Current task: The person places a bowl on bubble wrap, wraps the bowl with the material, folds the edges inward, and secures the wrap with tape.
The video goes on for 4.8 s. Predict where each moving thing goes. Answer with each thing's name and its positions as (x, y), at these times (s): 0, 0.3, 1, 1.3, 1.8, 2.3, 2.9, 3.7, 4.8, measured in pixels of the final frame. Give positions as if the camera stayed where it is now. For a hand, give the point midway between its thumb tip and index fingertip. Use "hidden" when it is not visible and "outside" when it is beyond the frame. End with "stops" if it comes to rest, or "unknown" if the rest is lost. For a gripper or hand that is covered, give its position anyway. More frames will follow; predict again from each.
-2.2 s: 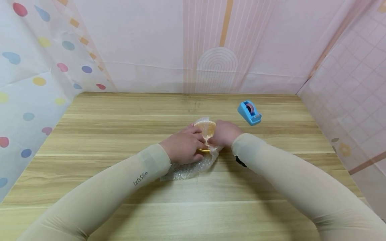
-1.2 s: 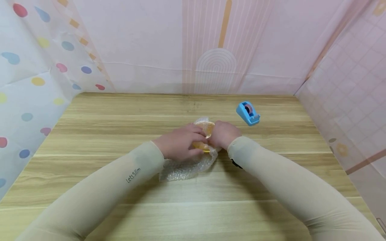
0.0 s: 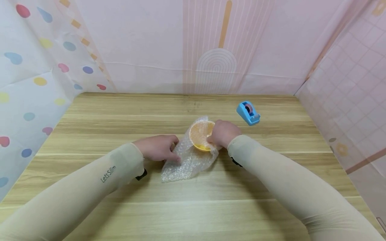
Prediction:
bubble wrap sheet: (192, 155) (192, 154) (195, 153) (199, 151) (204, 149) (205, 144) (206, 143) (204, 148) (206, 143)
left hand: (171, 154) (168, 157) (180, 149) (181, 152) (188, 151) (192, 137) (192, 135) (191, 152) (194, 133)

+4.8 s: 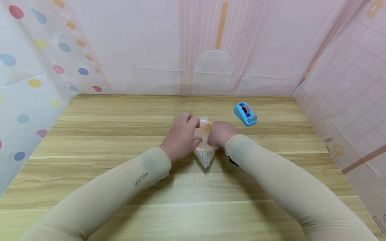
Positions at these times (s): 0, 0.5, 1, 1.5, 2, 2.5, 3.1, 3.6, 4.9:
left hand: (191, 135) (186, 141) (182, 148) (188, 148) (186, 149) (190, 151) (188, 149) (191, 153) (195, 156)
right hand: (205, 142) (205, 142) (205, 141) (205, 141) (205, 140) (206, 140) (205, 136) (206, 136) (203, 131)

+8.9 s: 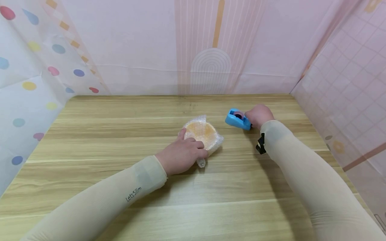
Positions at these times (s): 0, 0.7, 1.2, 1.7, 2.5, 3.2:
right hand: (241, 119) (239, 116) (240, 121) (242, 120) (250, 126) (248, 124)

